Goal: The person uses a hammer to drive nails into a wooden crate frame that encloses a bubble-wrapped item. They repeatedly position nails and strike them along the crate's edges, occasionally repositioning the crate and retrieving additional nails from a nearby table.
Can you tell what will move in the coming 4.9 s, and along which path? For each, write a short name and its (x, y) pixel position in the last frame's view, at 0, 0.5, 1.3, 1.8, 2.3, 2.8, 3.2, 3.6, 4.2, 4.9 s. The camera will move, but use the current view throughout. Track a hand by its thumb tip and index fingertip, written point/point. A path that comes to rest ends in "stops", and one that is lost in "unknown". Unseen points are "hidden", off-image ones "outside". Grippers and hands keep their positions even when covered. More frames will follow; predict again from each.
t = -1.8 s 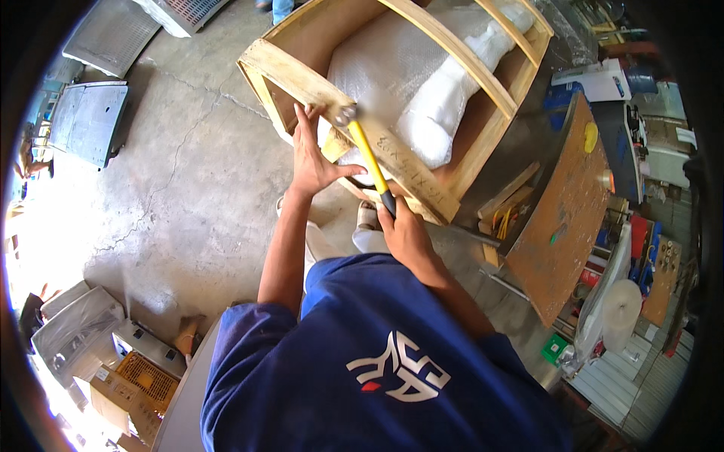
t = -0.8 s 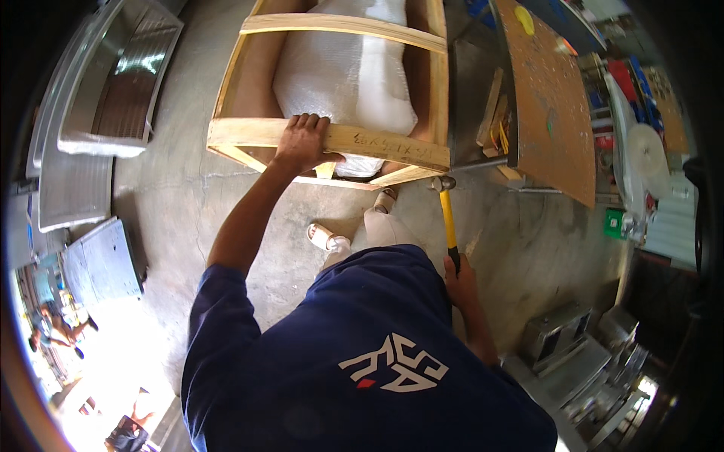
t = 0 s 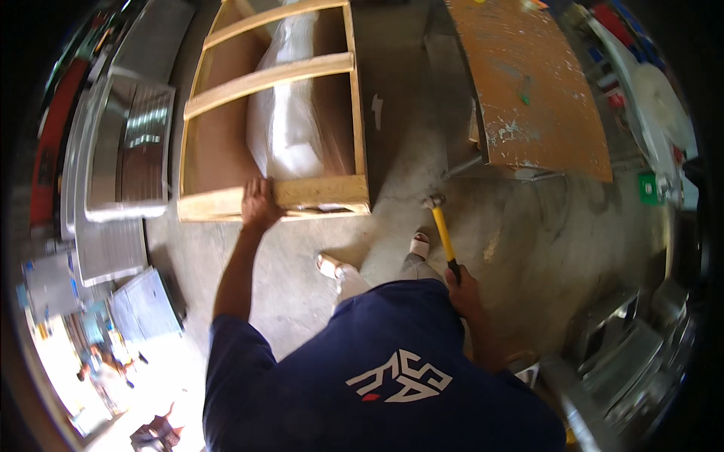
yellow-handled ball-peen hammer: (443, 235) (392, 214) (508, 125) (503, 139) (505, 149) (506, 130) (508, 111) (446, 99) (407, 135) (391, 153)
wooden crate with bubble-wrapped item: (277, 113) (297, 104) stops
left hand: (287, 205)/(270, 177) (370, 275)/(359, 269) (486, 79)/(479, 72) outside outside outside (448, 40)/(452, 33) (376, 184)/(372, 183) (348, 205)/(352, 204) (349, 195)/(344, 195)
right hand: (448, 270)/(451, 271) (429, 239)/(437, 233) (516, 155)/(523, 154) (511, 157)/(522, 156) (513, 163)/(528, 159) (515, 153)/(525, 149) (513, 135)/(511, 144) (474, 130)/(480, 139) (446, 153)/(456, 162) (435, 160)/(437, 154)

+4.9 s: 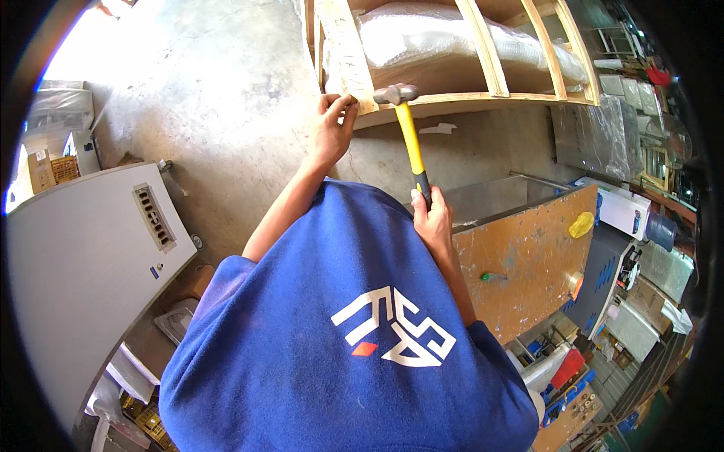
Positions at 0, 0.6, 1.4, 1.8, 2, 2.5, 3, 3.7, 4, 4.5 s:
yellow-handled ball-peen hammer: (411, 144) (418, 131) (408, 120) (409, 120) (453, 107) (506, 112) (476, 125) (411, 159) (435, 195) (472, 223)
left hand: (355, 106)/(354, 100) (363, 98)/(359, 91) (363, 99)/(360, 92) (366, 101)/(362, 93) (363, 112)/(356, 94) (341, 133)/(326, 114) (332, 141)/(320, 126) (333, 61)/(338, 71) (375, 114)/(378, 98) (305, 114)/(322, 108)
right hand: (414, 190)/(420, 192) (426, 179)/(432, 180) (423, 170)/(434, 162) (427, 170)/(437, 163) (441, 163)/(451, 154) (460, 158)/(470, 156) (451, 165)/(462, 166) (416, 203)/(427, 208) (421, 230)/(421, 240) (451, 246)/(448, 251)

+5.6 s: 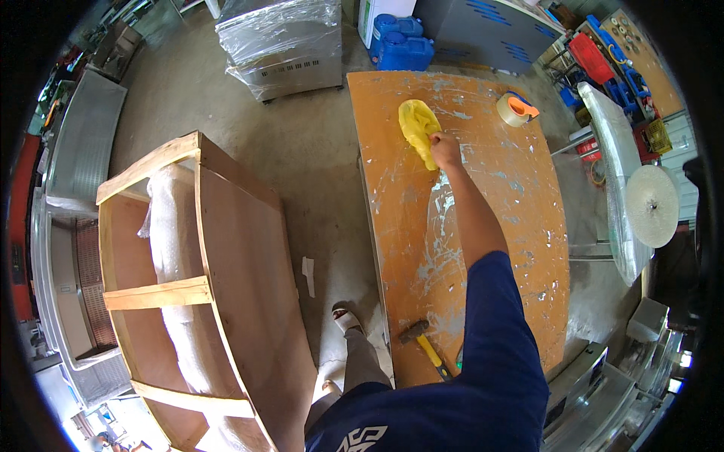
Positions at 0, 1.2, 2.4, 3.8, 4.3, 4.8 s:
yellow-handled ball-peen hammer: (430, 350) (430, 350) (430, 350) (401, 391) (330, 449) (315, 441)
yellow plastic bag: (420, 130) (416, 139) (435, 188) stops
left hand: (289, 438)/(280, 434) (287, 428)/(279, 425) outside outside outside outside
right hand: (433, 136)/(430, 135) (426, 137)/(428, 132) outside (416, 418)/(423, 411) outside outside

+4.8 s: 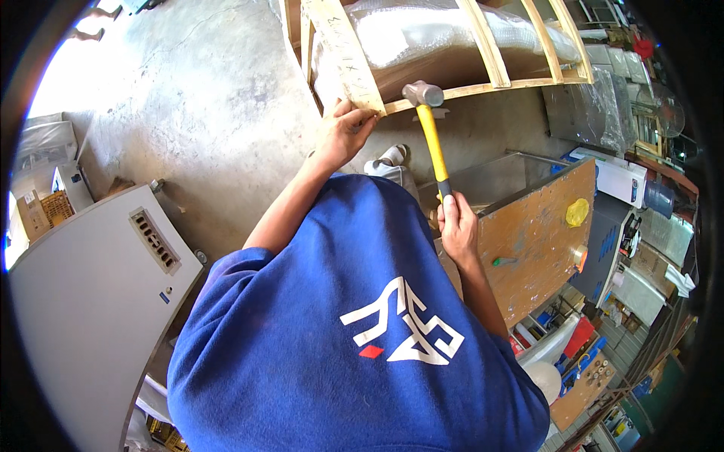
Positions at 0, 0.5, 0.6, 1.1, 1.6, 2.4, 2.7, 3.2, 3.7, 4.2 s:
yellow-handled ball-peen hammer: (434, 147) (421, 161) (423, 160) (437, 155) (464, 164) (556, 141) (430, 143) (430, 156) (427, 147) (442, 181)
left hand: (376, 121)/(373, 116) (374, 123)/(374, 115) (376, 122)/(374, 116) (378, 120)/(375, 113) (369, 130)/(376, 108) (348, 135)/(331, 105) (334, 132)/(322, 106) (327, 122)/(318, 102) (326, 112)/(313, 90) (361, 133)/(378, 97)
right hand: (444, 197)/(440, 199) (427, 203)/(437, 195) (430, 202)/(440, 195) (431, 199)/(441, 193) (435, 195)/(446, 192) (492, 188)/(497, 192) (434, 192)/(445, 196) (428, 202)/(437, 206) (423, 192)/(432, 194) (432, 214)/(436, 217)

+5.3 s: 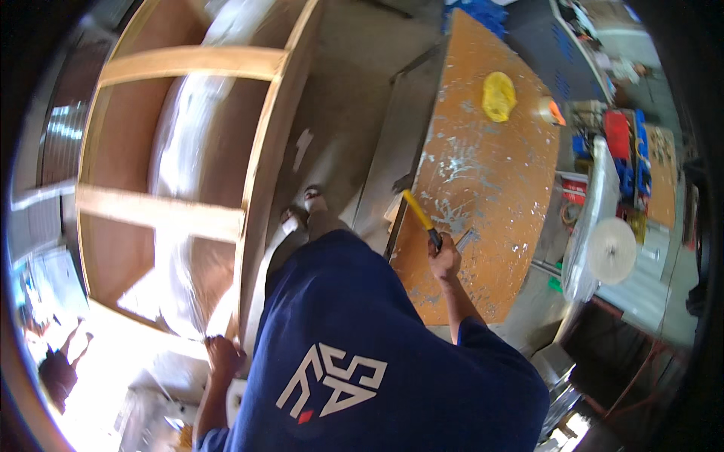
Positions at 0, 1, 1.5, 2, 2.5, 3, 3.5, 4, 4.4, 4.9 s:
yellow-handled ball-peen hammer: (419, 212) (464, 180) (464, 180) (464, 180) (464, 180) (464, 180) (464, 180) (464, 180) (473, 165) (431, 199)
left hand: (238, 350)/(228, 350) (253, 252)/(241, 255) (284, 185)/(272, 191) (299, 198)/(289, 203) (275, 264)/(271, 263) (275, 311)/(269, 301) (416, 279)/(443, 267) (405, 295)/(419, 283) (279, 338)/(278, 334) (234, 341)/(232, 334)
right hand: (432, 242)/(439, 239) (486, 99)/(485, 97) (482, 104)/(481, 101) (494, 112)/(495, 112) (435, 195)/(438, 197) (435, 185)/(437, 189) (425, 262)/(419, 266) (447, 260)/(440, 253) (466, 184)/(472, 189) (439, 232)/(430, 234)

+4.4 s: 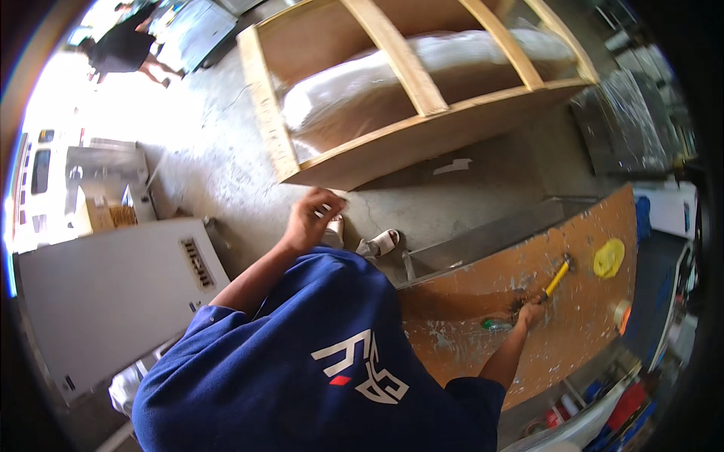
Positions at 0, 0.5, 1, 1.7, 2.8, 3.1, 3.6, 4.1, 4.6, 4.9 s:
yellow-handled ball-peen hammer: (554, 282) (534, 250) (349, 208) (339, 195) (342, 173) (324, 196) (357, 222) (447, 328) (424, 353) (440, 348)
left hand: (338, 208)/(340, 206) (291, 179)/(295, 175) (302, 178)/(302, 174) (305, 180)/(304, 172) (284, 206)/(279, 192) (283, 210)/(282, 198) (280, 213)/(280, 204) (448, 274)/(453, 271) (504, 260)/(513, 262) (504, 254)/(512, 259)
right hand: (539, 290)/(537, 302) (516, 281)/(505, 278) (352, 249)/(364, 243) (336, 238)/(352, 238) (325, 229)/(341, 229) (328, 238)/(343, 241) (350, 261)/(365, 268) (420, 336)/(416, 340) (400, 352)/(394, 351) (418, 346)/(407, 343)

